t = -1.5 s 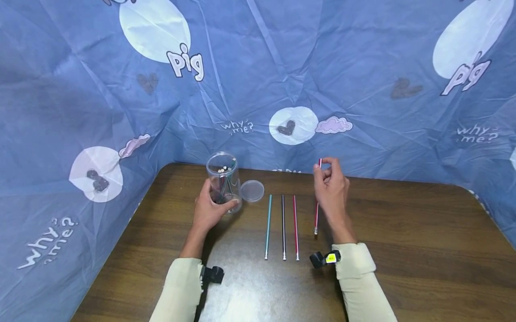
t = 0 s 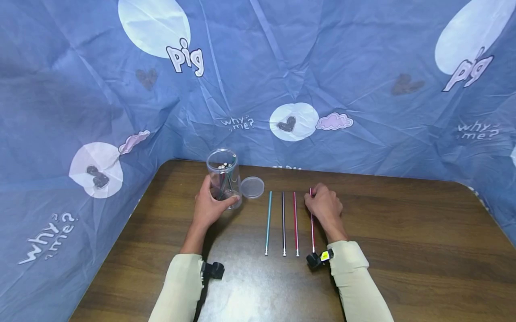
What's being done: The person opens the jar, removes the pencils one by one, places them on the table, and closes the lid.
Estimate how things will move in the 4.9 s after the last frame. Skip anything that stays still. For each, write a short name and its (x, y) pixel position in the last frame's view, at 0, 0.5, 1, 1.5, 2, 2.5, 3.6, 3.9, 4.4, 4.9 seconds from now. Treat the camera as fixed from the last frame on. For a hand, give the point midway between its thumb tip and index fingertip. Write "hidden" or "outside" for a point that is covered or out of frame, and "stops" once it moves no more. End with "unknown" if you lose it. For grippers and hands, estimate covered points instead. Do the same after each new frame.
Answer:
red striped pencil: (312, 220) (311, 221) (311, 222) (311, 223) (309, 223) (298, 223) stops
right hand: (306, 194) (305, 197) (305, 199) (305, 200) (306, 198) (305, 188) (268, 175) (248, 180) (230, 168) (223, 164)

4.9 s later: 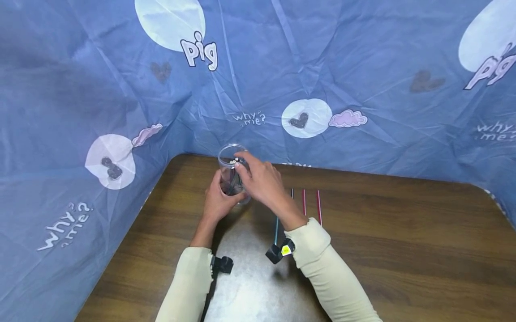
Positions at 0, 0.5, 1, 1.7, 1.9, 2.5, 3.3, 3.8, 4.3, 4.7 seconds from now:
red striped pencil: hidden hidden hidden (231, 176) (231, 176) (232, 173) (239, 159) (245, 153) (256, 150) (262, 148)
right hand: (234, 159) (233, 161) (232, 163) (229, 165) (229, 164) (231, 160) (240, 144) (251, 140) (270, 139) (278, 139)

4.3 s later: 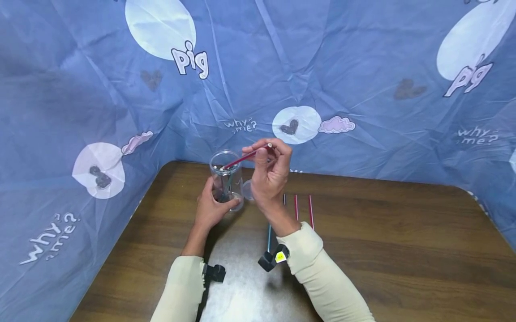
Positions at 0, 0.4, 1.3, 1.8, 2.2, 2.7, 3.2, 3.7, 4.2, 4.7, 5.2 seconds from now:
red striped pencil: (247, 157) (253, 155) (265, 179) (268, 190) (273, 193) (292, 197) (314, 206) (334, 208) (336, 215) (332, 225) (330, 228)
left hand: (230, 188) (230, 189) (230, 188) (230, 188) (230, 189) (230, 187) (229, 187) (228, 182) (224, 177) stops
right hand: (261, 146) (268, 145) (281, 160) (282, 167) (285, 168) (301, 169) (320, 173) (338, 172) (331, 181) (323, 192) (319, 198)

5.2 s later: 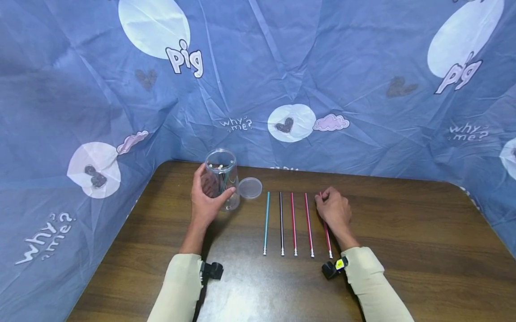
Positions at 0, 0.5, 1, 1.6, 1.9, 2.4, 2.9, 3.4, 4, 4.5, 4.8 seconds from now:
right hand: (315, 196) (315, 198) (314, 198) (314, 198) (315, 196) (301, 186) (261, 195) (228, 175) (217, 167) stops

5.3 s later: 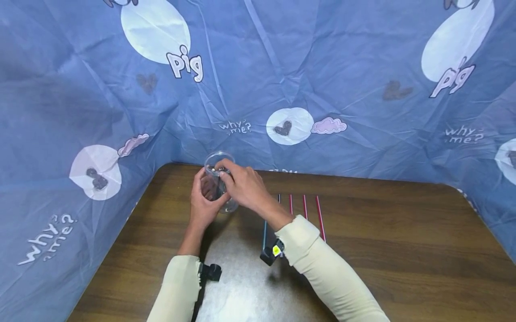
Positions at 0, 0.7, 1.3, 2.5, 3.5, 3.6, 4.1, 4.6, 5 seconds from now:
dark blue pencil: hidden (219, 178) (219, 177) (220, 169) (222, 163) (223, 162) (232, 159) (250, 162) (262, 169)
right hand: (217, 170) (217, 169) (216, 165) (215, 154) (225, 147) (226, 146) (237, 144) (255, 147) (265, 153)

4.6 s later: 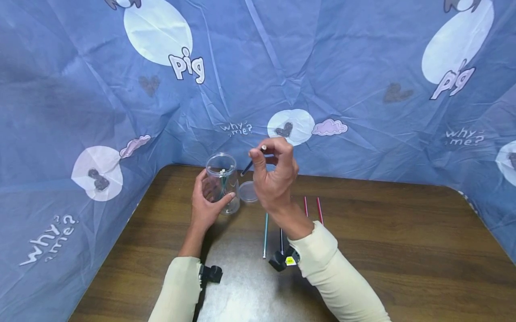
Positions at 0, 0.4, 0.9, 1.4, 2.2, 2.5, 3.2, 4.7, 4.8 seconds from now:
dark blue pencil: (252, 163) (263, 170) (273, 187) (287, 197) (303, 206) (310, 208) (329, 211) (342, 215) (342, 217)
right hand: (256, 148) (267, 154) (276, 165) (290, 169) (306, 173) (313, 174) (333, 173) (338, 179) (337, 181)

